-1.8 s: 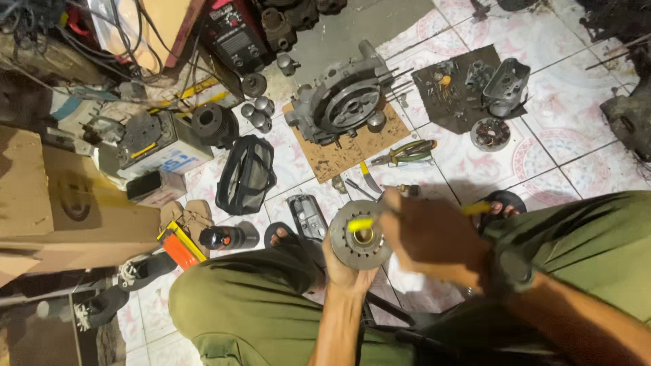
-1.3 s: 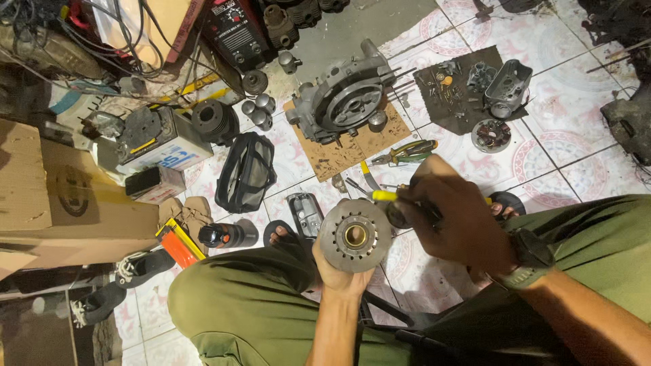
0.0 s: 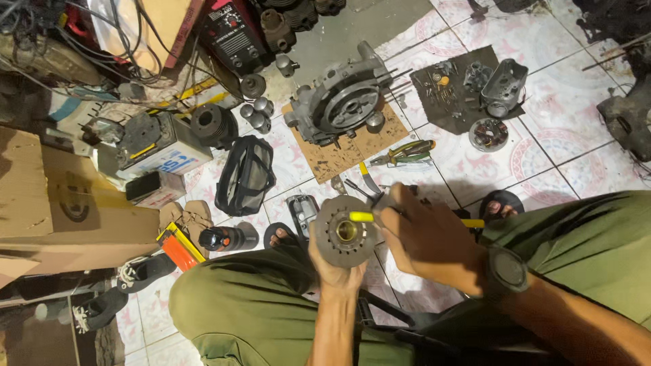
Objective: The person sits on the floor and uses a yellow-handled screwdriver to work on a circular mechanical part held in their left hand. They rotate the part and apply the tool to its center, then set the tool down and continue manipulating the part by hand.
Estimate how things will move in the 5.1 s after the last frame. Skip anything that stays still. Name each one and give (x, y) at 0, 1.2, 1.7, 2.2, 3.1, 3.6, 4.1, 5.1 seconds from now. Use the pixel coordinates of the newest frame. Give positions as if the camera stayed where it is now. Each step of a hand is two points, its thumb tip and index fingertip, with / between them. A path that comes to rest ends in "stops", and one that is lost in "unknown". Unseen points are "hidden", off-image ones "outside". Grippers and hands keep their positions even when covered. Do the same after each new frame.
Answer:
yellow-handled wire brush: (417, 220) (422, 219) (425, 215) (425, 230) (423, 237) (423, 241) (427, 222) (419, 223)
left hand: (320, 224)/(341, 220) (316, 224)/(335, 230) (316, 221)/(333, 233) (321, 218)/(335, 232) (317, 224)/(336, 228) (316, 225)/(338, 225) (313, 227)/(336, 223) (316, 227)/(344, 216)
right hand: (386, 232)/(392, 232) (386, 234)/(389, 237) (387, 236)/(397, 244) (392, 244)/(391, 250) (396, 256)/(369, 236) (402, 262)/(381, 253) (401, 250)/(389, 228) (386, 252)/(402, 255)

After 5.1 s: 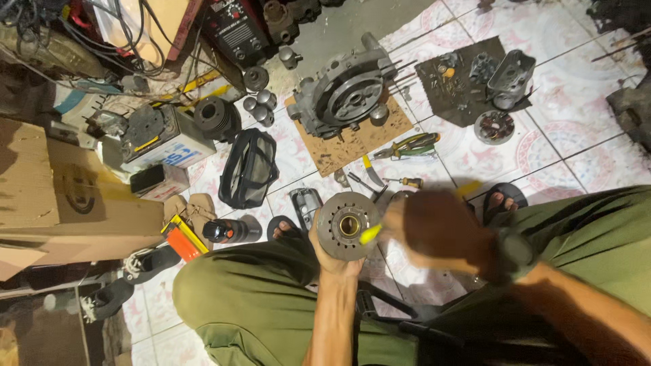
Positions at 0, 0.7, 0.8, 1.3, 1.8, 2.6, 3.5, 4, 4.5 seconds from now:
round metal clutch plate with gear and brass bushing: (349, 226) (346, 225) (346, 224) (343, 227) (342, 224) (342, 225) (335, 234) (336, 229) (339, 225)
yellow-handled wire brush: (420, 211) (424, 209) (419, 220) (409, 229) (423, 212) (419, 218) (460, 176) (428, 198) (409, 211)
right hand: (387, 240)/(402, 243) (394, 245)/(403, 240) (395, 246)/(409, 239) (400, 246)/(401, 251) (407, 243)/(404, 246) (399, 237)/(401, 243) (420, 184)/(438, 199) (404, 207)/(412, 199) (397, 217)/(396, 209)

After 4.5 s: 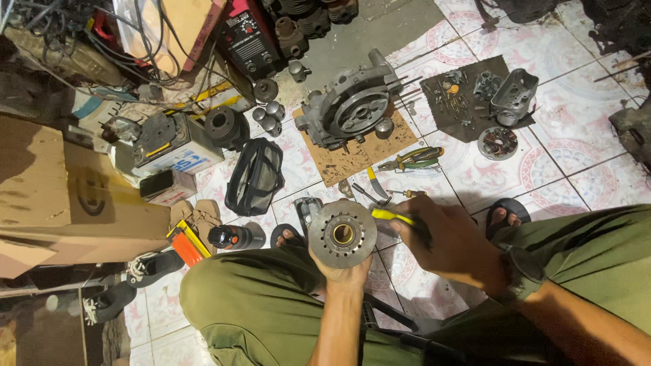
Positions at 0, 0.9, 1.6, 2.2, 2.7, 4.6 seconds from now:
round metal clutch plate with gear and brass bushing: (343, 234) (355, 233) (359, 238) (355, 242) (361, 236) (368, 254)
left hand: (324, 224)/(343, 221) (328, 227)/(345, 225) (329, 227)/(357, 212) (341, 221)/(347, 238) (336, 225)/(352, 215) (356, 227)/(367, 234)
right hand: (400, 227)/(399, 219) (397, 216)/(401, 212) (371, 230)/(385, 234) (365, 246)/(377, 252) (371, 229)/(386, 239) (381, 256)/(378, 258)

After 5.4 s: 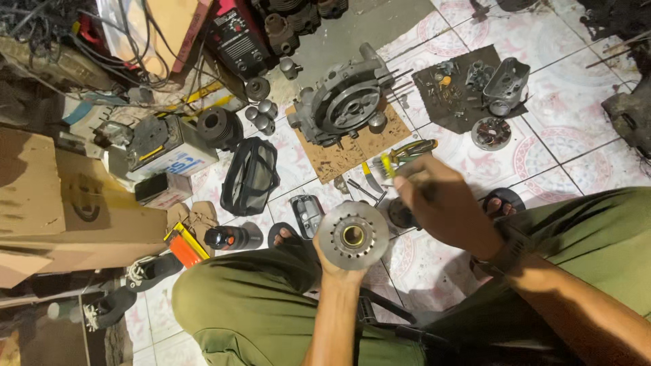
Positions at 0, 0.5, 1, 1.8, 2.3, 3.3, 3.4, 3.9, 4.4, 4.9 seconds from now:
round metal clutch plate with gear and brass bushing: (353, 236) (361, 214) (374, 204) (336, 200) (335, 203) (359, 221) (358, 221) (355, 214) (362, 218) (373, 206)
yellow-handled wire brush: (399, 181) (406, 194) (410, 175) (409, 212) (426, 235) stops
dark piece of sandpaper: hidden hidden hidden (424, 214) (419, 218) (347, 191) (346, 189) (372, 184) (376, 182) (388, 197)
left hand: (344, 205)/(352, 215) (312, 203)/(352, 196) (330, 191)/(367, 181) (302, 199)/(319, 186) (301, 203)/(319, 190) (349, 206)/(364, 202) (348, 207)/(362, 203) (337, 202)/(353, 200) (345, 205)/(358, 205) (353, 197)/(365, 194)
right hand: (394, 195)/(401, 191) (386, 195)/(392, 178) (384, 186)/(391, 163) (405, 230)/(410, 228) (422, 212)/(431, 214) (356, 208)/(350, 200) (355, 211)/(348, 203) (373, 243)/(360, 237) (381, 201)/(376, 197) (390, 191)/(386, 192)

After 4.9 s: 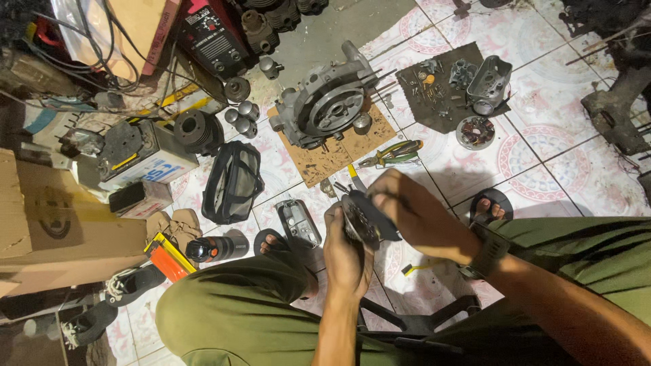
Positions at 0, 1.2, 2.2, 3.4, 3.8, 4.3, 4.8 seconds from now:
round metal clutch plate with gear and brass bushing: (359, 222) (365, 212) (356, 227) (348, 220) (355, 236) (371, 231) (345, 216)
dark piece of sandpaper: (374, 213) (396, 236) (378, 200) (379, 202) (377, 211) (399, 160) (403, 187)
left hand: (339, 212)/(350, 208) (388, 237)/(340, 196) (366, 235)/(348, 216) (360, 233)/(342, 218) (369, 249)/(354, 228) (371, 247)/(357, 226) (333, 216)/(334, 210)
right hand: (376, 208)/(373, 207) (377, 180)/(386, 211) (373, 210)/(390, 214) (375, 217)/(372, 210) (371, 227)/(365, 225) (391, 182)/(391, 181) (403, 191)/(403, 172)

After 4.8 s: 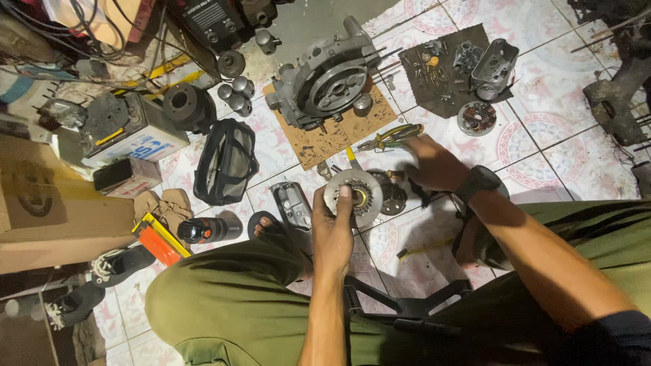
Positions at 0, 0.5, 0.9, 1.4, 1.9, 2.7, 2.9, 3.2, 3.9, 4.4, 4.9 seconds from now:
round metal clutch plate with gear and brass bushing: (353, 198) (404, 175) (452, 164) (453, 166) (457, 149) (419, 127) (410, 145) (380, 174) (376, 184) (371, 193) (376, 194)
silver perforated clutch hub: hidden hidden hidden (382, 195) (377, 182) (355, 199) (361, 198) (347, 194) stops
left hand: (341, 198)/(340, 192) (355, 164)/(405, 158) (393, 168)/(392, 170) (386, 200)/(382, 199) (383, 189)/(378, 196) (312, 185)/(357, 169) (316, 184)/(376, 170) (312, 182)/(358, 160) (317, 180)/(366, 162) (318, 180)/(371, 165) (320, 184)/(371, 168)
right hand: (408, 175)/(408, 155) (421, 198)/(399, 159) (469, 189)/(461, 161) (492, 208)/(480, 179) (480, 180)/(472, 140) (435, 152)/(437, 111) (426, 167)/(421, 125) (401, 196)/(391, 159) (397, 212)/(382, 174) (397, 218)/(376, 191) (397, 218)/(383, 185)

